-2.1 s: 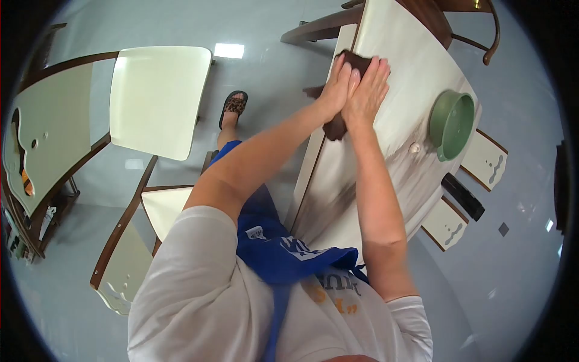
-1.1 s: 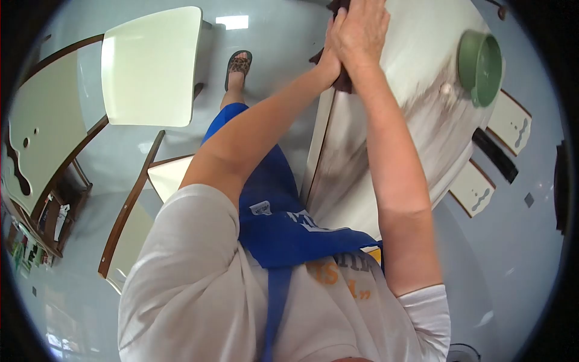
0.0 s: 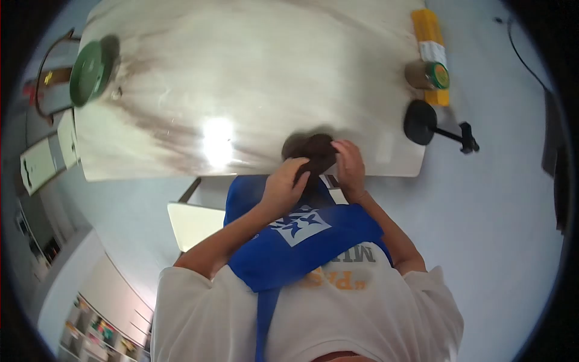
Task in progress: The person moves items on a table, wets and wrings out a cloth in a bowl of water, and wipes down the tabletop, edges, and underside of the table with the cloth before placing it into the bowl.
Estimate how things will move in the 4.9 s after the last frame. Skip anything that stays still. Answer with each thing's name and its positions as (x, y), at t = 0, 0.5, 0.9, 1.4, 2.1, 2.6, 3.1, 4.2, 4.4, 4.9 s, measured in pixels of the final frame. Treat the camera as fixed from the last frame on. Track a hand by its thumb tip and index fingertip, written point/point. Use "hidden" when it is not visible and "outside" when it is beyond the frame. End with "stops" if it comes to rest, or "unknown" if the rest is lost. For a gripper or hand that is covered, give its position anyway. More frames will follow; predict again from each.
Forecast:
dark brown cloth: (313, 154) (351, 121) (370, 54) outside outside outside outside outside outside outside
left hand: (307, 176)/(303, 161) (337, 155)/(347, 134) (361, 78)/(369, 59) outside outside outside outside outside outside (259, 3)/outside
right hand: (338, 155)/(334, 144) (350, 136)/(366, 124) (370, 62)/(386, 55) outside outside outside outside outside outside outside

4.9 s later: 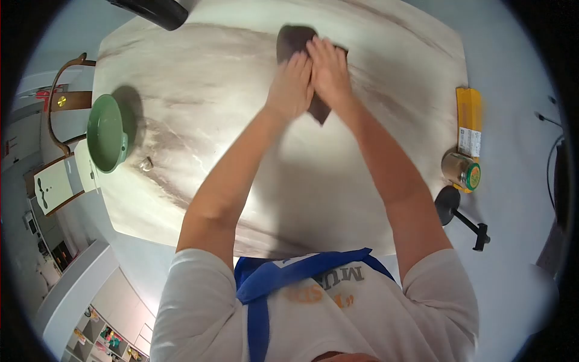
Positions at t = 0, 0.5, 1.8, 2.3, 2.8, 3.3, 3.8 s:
dark brown cloth: (308, 65) (304, 144) (389, 148) (427, 235) (412, 234) (321, 234) (153, 208)
left hand: (312, 85)/(309, 60) (302, 170)/(299, 142) (382, 164)/(387, 141) (408, 252)/(422, 240) (389, 257)/(401, 244) (303, 257)/(311, 245) (158, 222)/(142, 209)
right hand: (315, 61)/(311, 43) (323, 71)/(322, 64) (386, 146)/(396, 129) (424, 240)/(433, 233) (403, 243)/(419, 229) (312, 252)/(315, 228) (149, 217)/(136, 202)

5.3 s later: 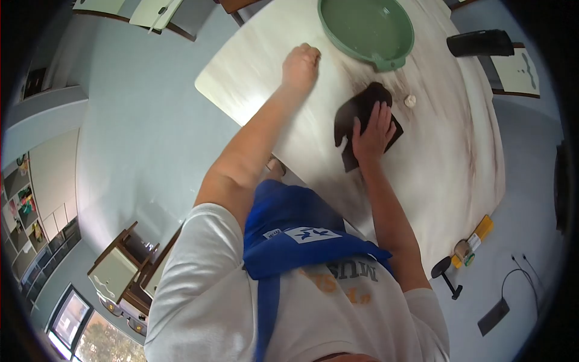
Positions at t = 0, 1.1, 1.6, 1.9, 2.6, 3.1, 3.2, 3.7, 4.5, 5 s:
dark brown cloth: (366, 121) (340, 108) (220, 62) (214, 59) (259, 17) (257, 26) (266, 18) outside (422, 6) (435, 12)
left hand: (316, 60)/(318, 56) (271, 89)/(273, 82) (163, 122)/(165, 118) (140, 110)/(143, 109) (140, 70)/(141, 69) (201, 13)/(207, 10) (219, 4)/(228, 2) outside outside outside
right hand: (357, 119)/(378, 103) (332, 102)/(355, 83) (206, 72)/(223, 44) (204, 58)/(213, 40) (258, 14)/(277, 4) (253, 24)/(280, 17) (262, 15)/(288, 10) outside (423, 2)/(436, 15) (437, 8)/(450, 20)

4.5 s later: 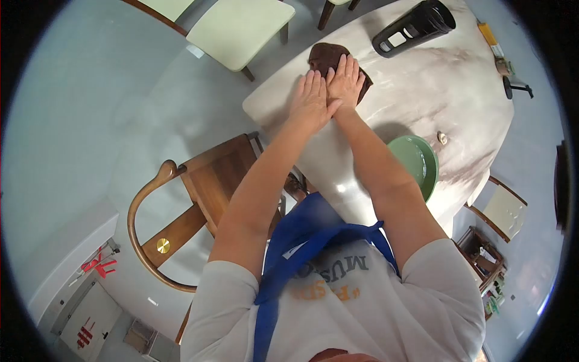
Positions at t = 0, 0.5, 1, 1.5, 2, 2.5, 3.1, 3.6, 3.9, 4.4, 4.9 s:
dark brown cloth: (337, 72) (336, 52) (320, 126) (361, 222) (408, 248) (407, 204) (404, 205) (390, 263) (394, 252) (425, 229) (400, 235)
green bowl: (414, 167) (414, 167) (414, 167) (414, 167) (403, 174) (409, 145) (414, 121) stops
left hand: (337, 101)/(320, 75) (338, 75)/(322, 52) (314, 165)/(309, 135) (361, 193)/(353, 184) (374, 189)/(370, 178) (382, 144)/(378, 140) (386, 150)/(380, 145) (430, 242)/(438, 231) (443, 230)/(451, 220) stops
right hand: (329, 68)/(345, 55) (327, 45)/(342, 33) (314, 127)/(326, 108) (353, 230)/(363, 214) (410, 247)/(421, 249) (407, 197)/(423, 197) (404, 202)/(419, 196) (394, 267)/(394, 261) (394, 261)/(390, 250) (428, 230)/(428, 222) (407, 232)/(407, 222)

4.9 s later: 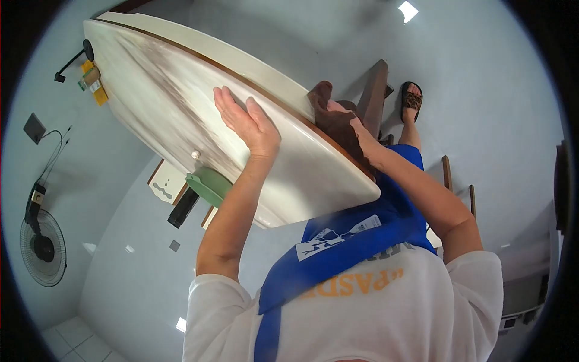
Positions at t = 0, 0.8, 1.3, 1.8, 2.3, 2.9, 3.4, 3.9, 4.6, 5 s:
dark brown cloth: (337, 123) (264, 73) (237, 54) (226, 47) (200, 24) (175, 17) (149, 10) (119, 7) outside outside
left hand: (252, 100)/(223, 88) (263, 99)/(220, 86) (279, 64)/(255, 50) (271, 49)/(237, 48) (210, 14)/(199, 30) (171, 5)/(165, 18) (129, 2)/(126, 14) (99, 14)/(94, 16) (108, 14)/(110, 13) (112, 27)/(113, 20)
right hand: (325, 113)/(314, 107) (238, 68)/(243, 62) (231, 76)/(236, 74) (223, 66)/(228, 61) (213, 38)/(220, 31) (180, 25)/(188, 20) (150, 21)/(155, 17) (116, 16)/(117, 17) outside outside

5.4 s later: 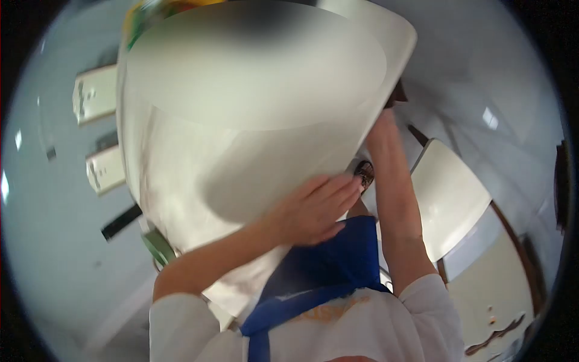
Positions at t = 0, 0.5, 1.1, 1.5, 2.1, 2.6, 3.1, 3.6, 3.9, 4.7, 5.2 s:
dark brown cloth: (396, 94) (416, 131) (210, 262) (227, 306) (231, 315) (237, 315) (249, 291) (257, 278) (267, 259) (228, 291) (210, 279)
left hand: (341, 221)/(354, 194) (309, 247)/(289, 218) (229, 290)/(210, 275) (227, 303)/(221, 302) (225, 314)/(225, 316) (234, 317)/(237, 310) (242, 292)/(249, 289) (251, 278)/(262, 271) (259, 258)/(264, 254) (227, 301)/(222, 294) (209, 287)/(204, 281)
right hand: (371, 79)/(362, 71) (380, 145)/(378, 113) (241, 274)/(222, 261) (242, 310)/(232, 307) (240, 313)/(234, 314) (241, 318)/(241, 318) (220, 304)/(217, 300) (219, 307)/(217, 298) (218, 307)/(216, 299) (219, 307)/(217, 298) (223, 306)/(219, 298)

